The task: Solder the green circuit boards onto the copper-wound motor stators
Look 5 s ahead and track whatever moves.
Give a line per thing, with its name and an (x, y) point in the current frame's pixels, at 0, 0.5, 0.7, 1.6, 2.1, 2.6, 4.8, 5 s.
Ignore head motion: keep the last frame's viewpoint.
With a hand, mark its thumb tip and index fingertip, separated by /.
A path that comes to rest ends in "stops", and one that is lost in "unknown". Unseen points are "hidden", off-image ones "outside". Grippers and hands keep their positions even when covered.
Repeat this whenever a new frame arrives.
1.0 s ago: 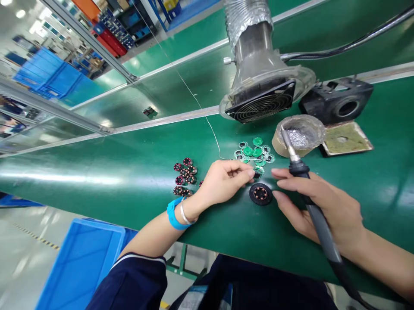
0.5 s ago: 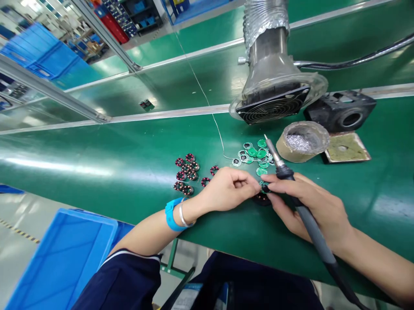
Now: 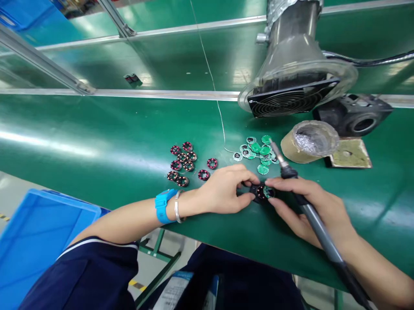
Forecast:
soldering iron with black and gray handle: (312, 216) (302, 217) (303, 222) (327, 249) (326, 248) (328, 220) (332, 227) (342, 226)
left hand: (249, 195)/(258, 185) (258, 193)/(258, 194) (256, 192)/(256, 194) (253, 190)/(255, 194) (253, 191)/(255, 193) (253, 191)/(255, 192) (252, 194)/(253, 196) (252, 195)/(254, 196)
right hand: (275, 197)/(276, 183) (272, 200)/(266, 187) (274, 200)/(267, 195) (305, 235)/(293, 223) (304, 232)/(291, 220) (296, 205)/(289, 187) (313, 217)/(301, 211) (324, 211)/(314, 204)

